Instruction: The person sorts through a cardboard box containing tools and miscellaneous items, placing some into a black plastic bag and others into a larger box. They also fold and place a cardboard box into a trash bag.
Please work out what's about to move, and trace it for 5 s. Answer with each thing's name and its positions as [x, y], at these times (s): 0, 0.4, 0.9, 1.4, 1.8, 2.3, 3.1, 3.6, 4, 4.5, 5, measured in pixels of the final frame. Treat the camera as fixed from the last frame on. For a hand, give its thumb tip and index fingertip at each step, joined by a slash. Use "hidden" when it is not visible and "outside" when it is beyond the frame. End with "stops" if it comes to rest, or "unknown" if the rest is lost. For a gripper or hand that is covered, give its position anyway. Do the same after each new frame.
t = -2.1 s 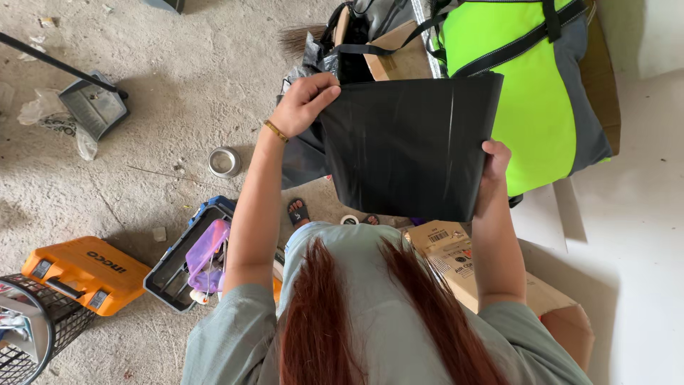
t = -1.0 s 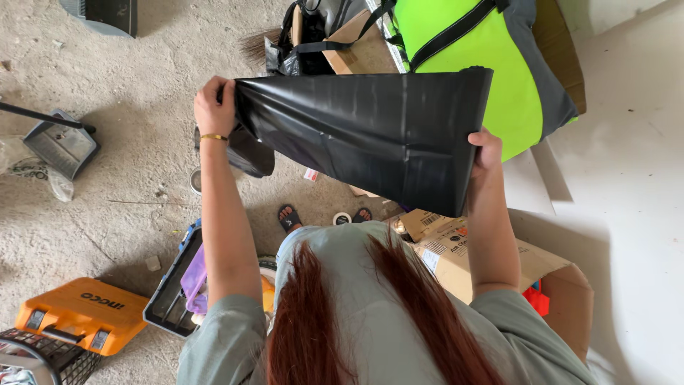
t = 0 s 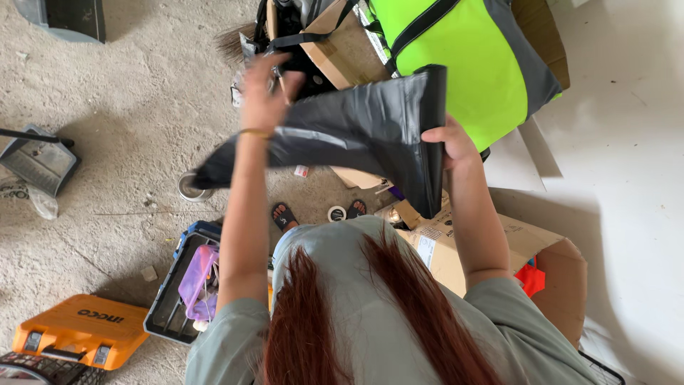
roll of black trash bags: [431, 141] [431, 146] [443, 105] [403, 128] [424, 105] [539, 92] [342, 125] hidden hidden hidden hidden
single black trash bag: [310, 137] [352, 176] [369, 161] [360, 158] [363, 158] [318, 130] [256, 95] [283, 142] [256, 122] [293, 135] [309, 166]
left hand: [292, 80]/[280, 63] [398, 110]/[397, 106] [390, 113]/[381, 119] [371, 90]/[365, 106] [384, 115]/[373, 113] [263, 90]/[270, 96] [186, 66]/[201, 92] [224, 105]/[238, 123] [191, 124]/[215, 133] [183, 79]/[204, 78] [254, 125]/[252, 135]
right hand: [428, 137]/[414, 110] [432, 140]/[416, 110] [413, 119]/[429, 87] [386, 147]/[392, 124] [398, 116]/[409, 96] [519, 87]/[523, 76] [334, 129]/[344, 116] [299, 132]/[286, 126] [261, 56]/[242, 43] [338, 175]/[329, 177] [333, 111]/[325, 112]

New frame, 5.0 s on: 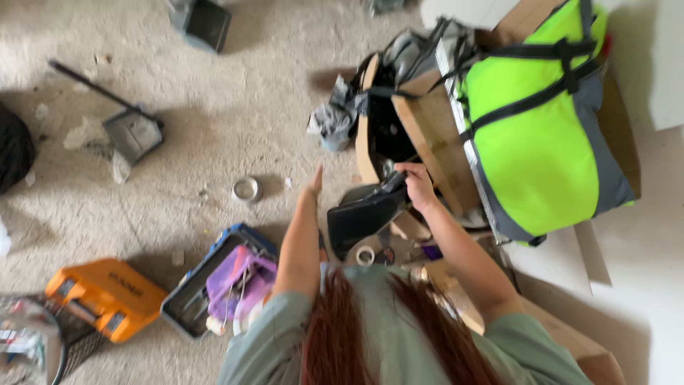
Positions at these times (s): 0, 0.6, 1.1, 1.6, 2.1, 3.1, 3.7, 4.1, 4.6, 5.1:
single black trash bag: [363, 212] [425, 220] [335, 147] [355, 159] [375, 145] [364, 160] [351, 155] [328, 196] [321, 166] [332, 163]
left hand: [323, 162]/[314, 169] [357, 161]/[371, 165] [363, 152]/[354, 142] [370, 173]/[370, 165] [368, 155]/[361, 163] [358, 174]/[347, 174] [296, 134]/[295, 137] [304, 133]/[312, 133] [197, 157]/[200, 155] [194, 150]/[205, 146]
right hand: [400, 172]/[393, 170] [513, 199]/[514, 215] [409, 157]/[401, 148] [379, 159]/[386, 159] [415, 142]/[410, 144] [399, 146]/[394, 141] [422, 131]/[425, 122] [327, 159]/[323, 147] [361, 131]/[357, 122] [403, 125]/[402, 116]

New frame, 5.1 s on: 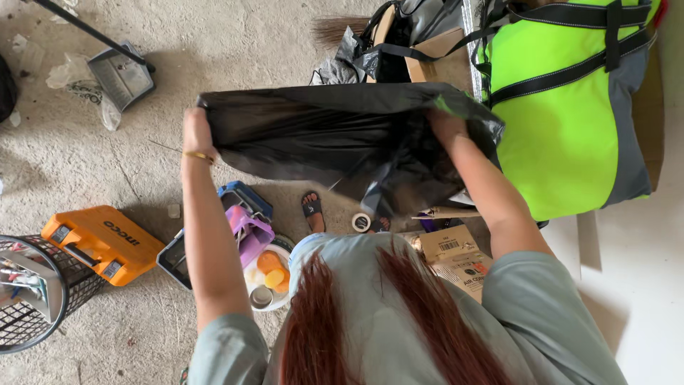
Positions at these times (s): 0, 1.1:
single black trash bag: [347, 139] [355, 176]
left hand: [204, 111]/[215, 108] [289, 174]/[285, 173]
right hand: [428, 105]/[428, 94] [403, 156]/[406, 140]

